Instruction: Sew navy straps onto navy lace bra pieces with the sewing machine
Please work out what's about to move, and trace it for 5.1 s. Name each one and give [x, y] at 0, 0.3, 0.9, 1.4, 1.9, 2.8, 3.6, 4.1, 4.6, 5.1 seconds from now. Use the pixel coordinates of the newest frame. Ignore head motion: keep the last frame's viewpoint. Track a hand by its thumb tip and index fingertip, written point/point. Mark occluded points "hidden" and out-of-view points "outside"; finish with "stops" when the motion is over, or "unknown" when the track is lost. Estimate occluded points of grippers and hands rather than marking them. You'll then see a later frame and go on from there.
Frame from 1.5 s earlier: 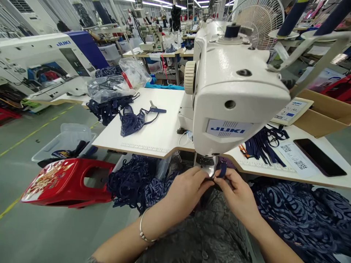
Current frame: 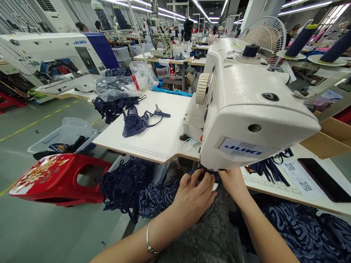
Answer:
navy lace bra piece: [184, 181] [185, 179] [187, 177] [187, 177] [180, 187] [189, 182] [191, 200] hidden hidden hidden
stack of navy lace bra pieces: [154, 200] [154, 200] [154, 200] [154, 200] [154, 200] [154, 200] [154, 200] [154, 200] [162, 196] [159, 194]
left hand: [214, 191]/[214, 178] [215, 190]/[214, 177] [214, 189]/[214, 177] [214, 188]/[215, 176] [216, 193]/[212, 177] [217, 199]/[215, 180] [158, 187]/[160, 180] [159, 207]/[158, 198] [160, 200]/[159, 194] [157, 193]/[156, 188]

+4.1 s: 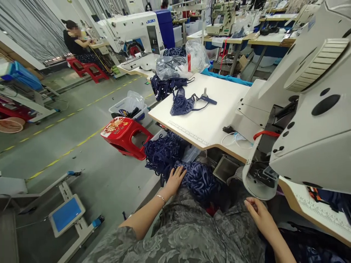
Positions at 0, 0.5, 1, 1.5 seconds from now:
stack of navy lace bra pieces: [200, 180] [199, 176] [201, 174] [191, 178]
left hand: [186, 182]/[187, 175] [187, 177]/[187, 172] [187, 171]/[186, 166] [190, 181]/[190, 176]
right hand: [247, 203]/[246, 203] [233, 198]/[230, 197] [207, 199]/[205, 192] [206, 179]/[196, 166]

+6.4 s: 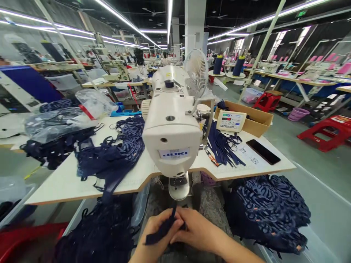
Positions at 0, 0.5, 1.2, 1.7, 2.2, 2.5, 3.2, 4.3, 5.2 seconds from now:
navy lace bra piece: [167, 228] [190, 213] [188, 197] [187, 194] [188, 194] [186, 195] [187, 195] [194, 214] [190, 208]
left hand: [180, 221]/[178, 227] [181, 200]/[181, 187] [177, 203]/[182, 189] [176, 204]/[181, 188] [176, 203]/[181, 188] [177, 203]/[181, 189] [178, 202]/[180, 189] [179, 207]/[188, 192] [175, 203]/[182, 189]
right hand: [171, 241]/[168, 219] [190, 196]/[191, 201] [188, 179]/[188, 181] [187, 178]/[187, 183] [187, 178]/[186, 183] [187, 178]/[184, 179] [194, 187]/[195, 190] [185, 181]/[189, 184] [188, 174]/[189, 173]

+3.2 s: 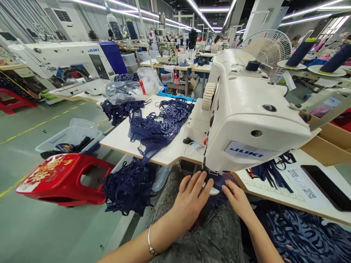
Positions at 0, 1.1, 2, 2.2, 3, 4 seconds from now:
navy lace bra piece: [215, 190] [222, 213] [219, 205] [223, 205] [223, 198] [213, 182]
navy strap with slider: hidden hidden hidden hidden [258, 154] [229, 177]
left hand: [207, 193]/[211, 181] [207, 198]/[219, 189] [205, 192]/[214, 183] [204, 191]/[214, 182] [197, 190]/[220, 181] [214, 196]/[218, 191]
right hand: [222, 185]/[221, 189] [219, 176]/[221, 181] [222, 171]/[223, 170] [221, 170]/[221, 170] [252, 160]/[254, 162] [236, 169]/[228, 173]

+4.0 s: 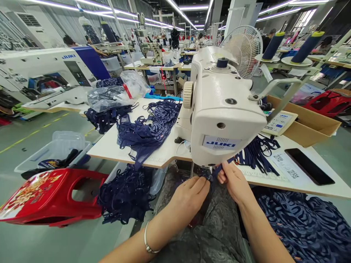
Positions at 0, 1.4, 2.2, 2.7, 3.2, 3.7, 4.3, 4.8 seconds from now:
left hand: [205, 190]/[209, 185] [203, 195]/[210, 184] [204, 196]/[212, 182] [212, 187]/[211, 175] [213, 186]/[211, 173] [213, 186]/[211, 173] [212, 186]/[208, 172] [212, 187]/[210, 175]
right hand: [223, 161]/[217, 167] [210, 169]/[209, 167] [210, 166]/[208, 163] [207, 159]/[203, 155] [207, 158]/[204, 154] [208, 158]/[203, 157] [206, 158]/[201, 156] [206, 156]/[202, 152]

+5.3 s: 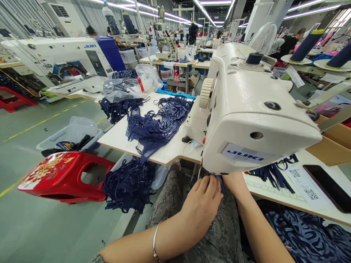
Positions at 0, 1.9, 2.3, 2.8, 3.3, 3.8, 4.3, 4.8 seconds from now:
navy lace bra piece: [215, 178] [172, 191] [209, 224] [209, 222] [214, 223] [215, 224] [214, 227] [218, 214]
navy strap with slider: hidden hidden [233, 208] [234, 210] [226, 215] [226, 214] [226, 213] [233, 195]
left hand: [219, 193]/[219, 179] [149, 167]/[146, 168] [217, 204]/[221, 203] [214, 202]/[218, 203] [212, 206]/[219, 207] [211, 211]/[219, 215] [219, 220]/[221, 225] [217, 202]/[209, 197]

